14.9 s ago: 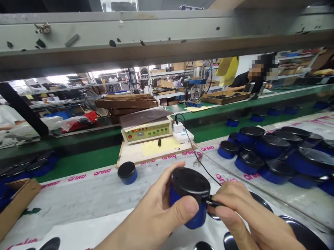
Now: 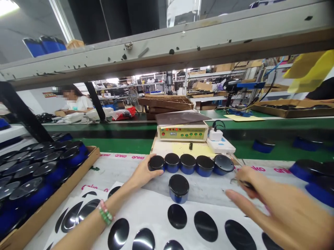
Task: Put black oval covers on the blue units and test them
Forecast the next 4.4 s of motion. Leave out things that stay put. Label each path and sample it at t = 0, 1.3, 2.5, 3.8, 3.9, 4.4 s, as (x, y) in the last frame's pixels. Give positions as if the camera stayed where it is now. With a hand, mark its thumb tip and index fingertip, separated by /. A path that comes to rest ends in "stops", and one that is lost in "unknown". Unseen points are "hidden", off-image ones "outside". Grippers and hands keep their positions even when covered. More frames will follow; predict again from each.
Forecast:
blue oval unit with black top: (156, 165) (126, 161) stops
blue oval unit with black top: (264, 145) (264, 145) (251, 133) (208, 204) (208, 205) (224, 221)
black charging cable: (237, 174) (244, 174) (267, 177) (256, 172) (242, 169) (241, 174)
left hand: (162, 171)/(156, 154) (132, 158)/(126, 147) (223, 180)/(224, 171) (238, 237)/(203, 176) (241, 247)/(225, 186) (237, 248)/(246, 236)
right hand: (229, 195)/(241, 191) (226, 127)/(244, 128) (241, 132)/(248, 135) (238, 209)/(232, 220) (235, 211)/(229, 221) (245, 228)/(236, 232)

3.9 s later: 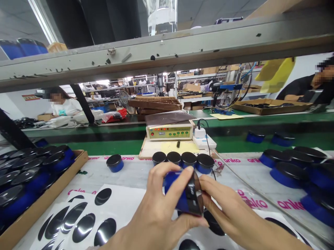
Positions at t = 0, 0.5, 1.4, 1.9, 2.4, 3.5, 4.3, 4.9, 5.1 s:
blue oval unit with black top: (159, 158) (159, 158) (159, 158) (159, 158) (149, 163) (115, 178) (111, 175) stops
blue oval unit with black top: (159, 175) (159, 175) (164, 173) (163, 179) (164, 180) (164, 180) (178, 181) stops
blue oval unit with black top: (184, 192) (198, 205) (184, 179) (184, 179) (184, 179) (184, 179) (196, 178) stops
black charging cable: (211, 158) (211, 163) (219, 157) (206, 149) (201, 150) (225, 163) (236, 162) (221, 149) (221, 149)
left hand: (203, 219)/(191, 172) (201, 221)/(204, 208) (177, 183)/(171, 161) (170, 192)/(163, 168) (155, 170)/(148, 153) (132, 177)/(127, 161) (183, 197)/(182, 166) (178, 169)/(174, 151) (178, 169)/(174, 152)
right hand: (203, 194)/(199, 202) (212, 207)/(204, 210) (227, 187)/(232, 193) (166, 164)/(167, 163) (147, 164)/(152, 159) (238, 166)/(246, 165) (197, 185)/(203, 181) (186, 162)/(188, 160) (188, 162)/(189, 159)

